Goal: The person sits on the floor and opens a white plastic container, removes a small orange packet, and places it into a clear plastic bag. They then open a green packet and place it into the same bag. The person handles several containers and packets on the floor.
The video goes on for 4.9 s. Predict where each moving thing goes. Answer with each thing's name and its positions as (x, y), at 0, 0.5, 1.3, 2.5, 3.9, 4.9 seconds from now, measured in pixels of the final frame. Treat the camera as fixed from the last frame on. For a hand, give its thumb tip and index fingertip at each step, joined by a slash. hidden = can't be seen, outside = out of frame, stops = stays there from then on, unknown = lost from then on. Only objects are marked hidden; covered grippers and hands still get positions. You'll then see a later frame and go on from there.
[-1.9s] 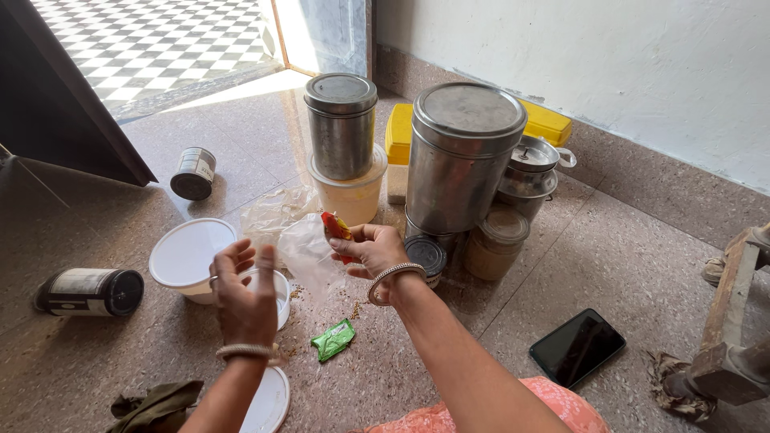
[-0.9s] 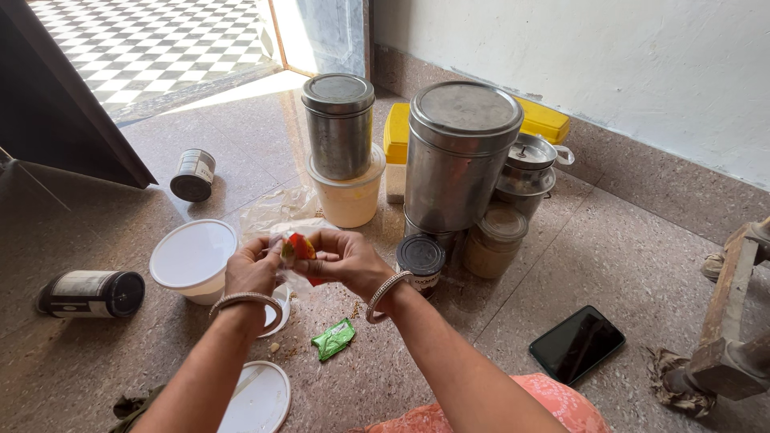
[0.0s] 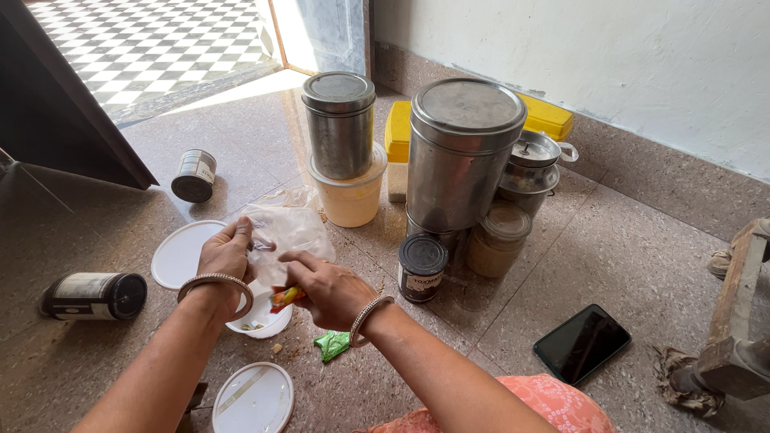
small orange-red packet: (285, 297) (306, 273) (307, 260) hidden (295, 253) hidden
thin translucent white plastic bag: (284, 244) (296, 243) (274, 245) (320, 251) (279, 244) (281, 266)
left hand: (242, 219)/(262, 224) (290, 272)/(263, 236) (236, 246)/(254, 253) (334, 266)/(335, 278) (223, 234)/(237, 238) (284, 253)/(282, 235)
right hand: (294, 299)/(294, 283) (316, 276)/(321, 265) (301, 271)/(297, 255) (315, 259)/(313, 266) (291, 276)/(307, 268) (280, 258)/(265, 228)

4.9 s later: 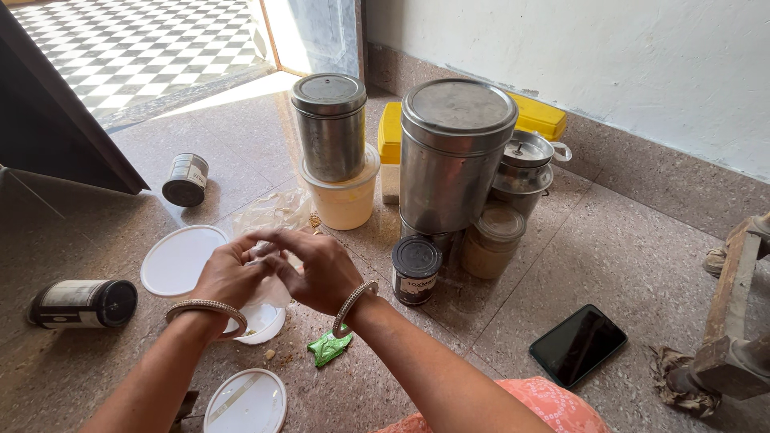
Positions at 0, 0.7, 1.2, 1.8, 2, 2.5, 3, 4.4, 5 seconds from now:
small orange-red packet: hidden hidden hidden hidden hidden (229, 291) hidden (259, 316) (263, 295)
thin translucent white plastic bag: (273, 272) (277, 272) (272, 279) (299, 268) (287, 261) (254, 276) (306, 241) (273, 282) (278, 267)
left hand: (277, 258)/(275, 240) (275, 229)/(276, 238) (286, 285)/(276, 295) (290, 281)/(294, 272) (246, 273)/(253, 266) (228, 278)/(240, 271) (292, 280)/(297, 283) (266, 290)/(264, 238) (273, 271)/(277, 254)
right hand: (271, 264)/(256, 235) (267, 301)/(286, 280) (294, 279)/(295, 269) (298, 276)/(296, 254) (305, 277)/(306, 256) (279, 257)/(264, 255) (304, 243)/(295, 244) (283, 285)/(268, 266) (281, 264)/(282, 250)

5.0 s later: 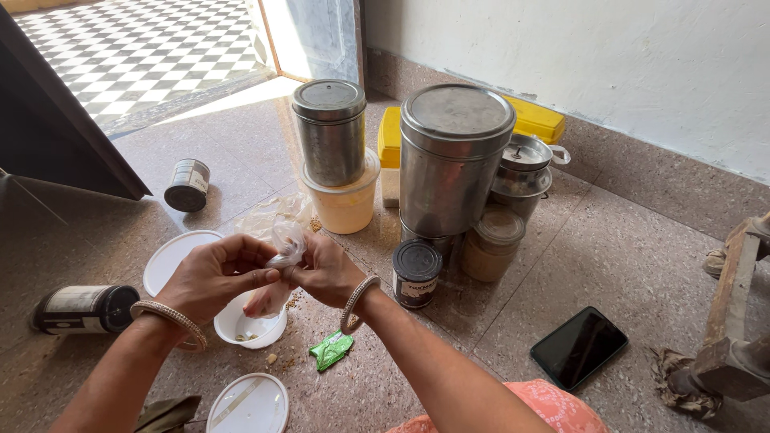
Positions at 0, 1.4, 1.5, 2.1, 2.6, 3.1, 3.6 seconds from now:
small orange-red packet: (262, 301) (281, 302) (282, 302) hidden hidden hidden (241, 307)
thin translucent white plastic bag: (277, 272) (287, 269) (291, 278) (288, 256) (282, 268) (228, 288) (254, 321)
left hand: (272, 276)/(275, 259) (273, 265)/(276, 264) (270, 263)/(281, 259) (264, 257)/(269, 260) (269, 274)/(267, 254) (220, 286)/(213, 282) (250, 332)/(252, 322)
right hand: (279, 269)/(280, 255) (286, 259)/(299, 256) (288, 255)/(300, 251) (289, 260)/(280, 240) (277, 271)/(271, 256) (245, 323)/(231, 268) (261, 345)/(258, 307)

